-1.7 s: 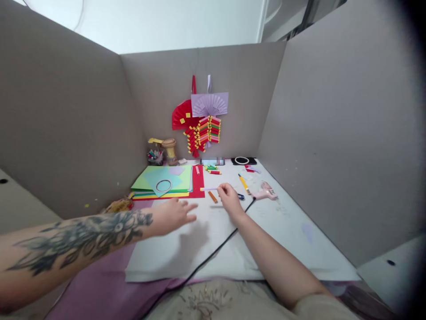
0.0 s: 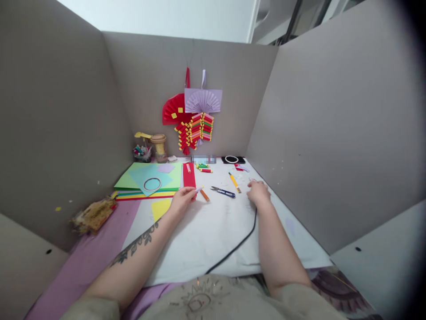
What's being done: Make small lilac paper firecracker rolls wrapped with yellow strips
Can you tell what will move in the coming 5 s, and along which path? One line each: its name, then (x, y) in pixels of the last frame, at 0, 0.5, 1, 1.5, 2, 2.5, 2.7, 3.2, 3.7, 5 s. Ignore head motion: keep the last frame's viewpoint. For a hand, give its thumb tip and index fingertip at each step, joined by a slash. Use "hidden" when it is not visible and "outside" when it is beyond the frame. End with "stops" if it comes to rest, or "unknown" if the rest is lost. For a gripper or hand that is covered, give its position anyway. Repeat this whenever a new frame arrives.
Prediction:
left hand: (197, 191)/(196, 190) (200, 194)/(200, 194) (192, 190)/(192, 194) (195, 191)/(194, 195) (193, 191)/(190, 188) (194, 191)/(194, 188) (197, 193)/(196, 190) (198, 195)/(196, 187) (176, 187)/(179, 188) (182, 185)/(181, 187)
right hand: (248, 192)/(247, 187) (209, 191)/(210, 194) (215, 187)/(216, 190) (211, 188)/(213, 192) (212, 188)/(213, 192) (211, 190)/(213, 190) (205, 193)/(206, 190) (207, 193)/(208, 191) (218, 164)/(219, 163) (205, 161)/(201, 160)

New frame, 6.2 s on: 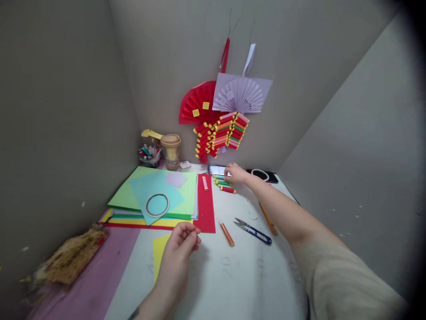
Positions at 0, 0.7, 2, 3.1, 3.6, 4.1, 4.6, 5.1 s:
yellow paper square: (159, 252) (159, 252) (207, 236) (197, 209) (198, 210) (219, 230) (222, 224) (203, 224)
dark blue thread snips: (254, 232) (244, 225) (274, 232) stops
small orange stick: (227, 234) (227, 234) hidden (225, 226) hidden hidden hidden (253, 234)
left hand: (197, 231)/(193, 231) (175, 230)/(170, 222) (207, 248)/(200, 224) (189, 230)/(190, 212) (187, 228)/(189, 213) (185, 219)/(186, 208) (200, 232)/(195, 222) (200, 234)/(194, 216)
right hand: (224, 179)/(225, 177) (250, 230)/(247, 223) (215, 250)/(216, 247) (230, 232)/(227, 227) (234, 232)/(230, 226) (239, 237)/(231, 240) (244, 240)/(236, 242) (231, 244)/(229, 226)

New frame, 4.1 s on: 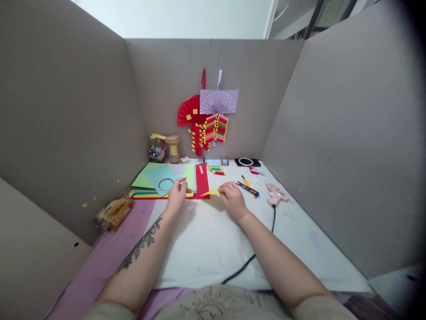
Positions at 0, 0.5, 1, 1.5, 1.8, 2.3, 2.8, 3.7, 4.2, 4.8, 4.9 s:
yellow paper square: (211, 193) (211, 187) (201, 194) (215, 197) (217, 197) (206, 200) (200, 196) (206, 195) (206, 199) stops
left hand: (186, 184)/(187, 180) (197, 191)/(193, 186) (197, 194)/(193, 186) (165, 180)/(166, 177) (169, 190)/(168, 188) (202, 195)/(196, 186) (196, 195)/(191, 185) (205, 208)/(206, 212) (201, 208)/(201, 211) stops
right hand: (222, 191)/(218, 194) (225, 190)/(220, 192) (217, 195)/(215, 185) (224, 197)/(222, 190) (226, 196)/(224, 189) (215, 198)/(214, 192) (211, 202)/(211, 196) (208, 208)/(207, 210) (215, 206)/(214, 208) stops

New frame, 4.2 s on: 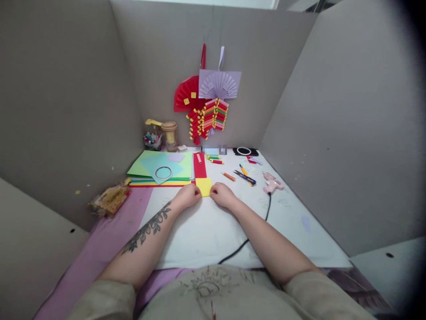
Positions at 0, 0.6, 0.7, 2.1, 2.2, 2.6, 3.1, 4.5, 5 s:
left hand: (198, 195)/(198, 199) (198, 194)/(198, 197) (199, 195)/(198, 197) (191, 196)/(194, 198) (193, 195)/(198, 194) (198, 200)/(197, 202) (191, 200)/(194, 202) (200, 193)/(202, 193) (196, 194)/(198, 195)
right hand: (212, 193)/(211, 195) (214, 191)/(212, 194) (213, 191)/(212, 194) (222, 193)/(218, 195) (220, 193)/(213, 192) (214, 200)/(208, 199) (232, 186)/(225, 186) (248, 158)/(251, 157) (262, 173)/(259, 162)

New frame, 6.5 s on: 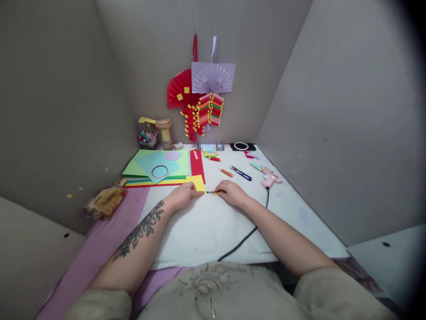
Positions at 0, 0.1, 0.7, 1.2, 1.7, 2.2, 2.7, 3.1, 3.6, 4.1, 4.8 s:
yellow craft knife: (216, 193) (215, 193) (216, 192) (215, 192) (214, 193) (214, 194) (210, 196) (205, 200) (224, 182) (234, 187) (234, 187)
left hand: (196, 195)/(201, 194) (195, 195)/(201, 195) (191, 194)/(195, 191) (194, 197)/(201, 197) (193, 197)/(201, 197) (196, 197)/(201, 197) (195, 196)/(202, 197) (193, 196)/(200, 197) (194, 198)/(191, 197) stops
right hand: (218, 193)/(215, 194) (219, 194)/(215, 194) (219, 192)/(215, 192) (218, 191)/(213, 191) (217, 192)/(213, 192) (215, 194)/(211, 194) (212, 196)/(208, 196) (205, 201)/(200, 200) (226, 181)/(225, 183) (210, 195)/(204, 198) (205, 194)/(203, 196)

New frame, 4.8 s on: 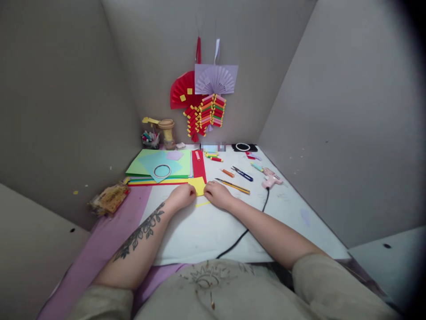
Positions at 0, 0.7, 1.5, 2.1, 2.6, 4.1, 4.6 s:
yellow craft knife: (235, 187) (235, 187) (235, 187) (235, 187) (226, 182) (218, 193) (216, 194)
left hand: (193, 195)/(194, 198) (190, 194)/(191, 197) (191, 196)/(189, 195) (195, 197)/(193, 200) (189, 185)/(193, 184) (199, 194)/(206, 194) (199, 194)/(205, 195)
right hand: (206, 193)/(205, 195) (208, 189)/(207, 192) (208, 190)/(203, 189) (210, 194)/(208, 198) (227, 183)/(224, 179) (222, 193)/(217, 193) (220, 194)/(216, 194)

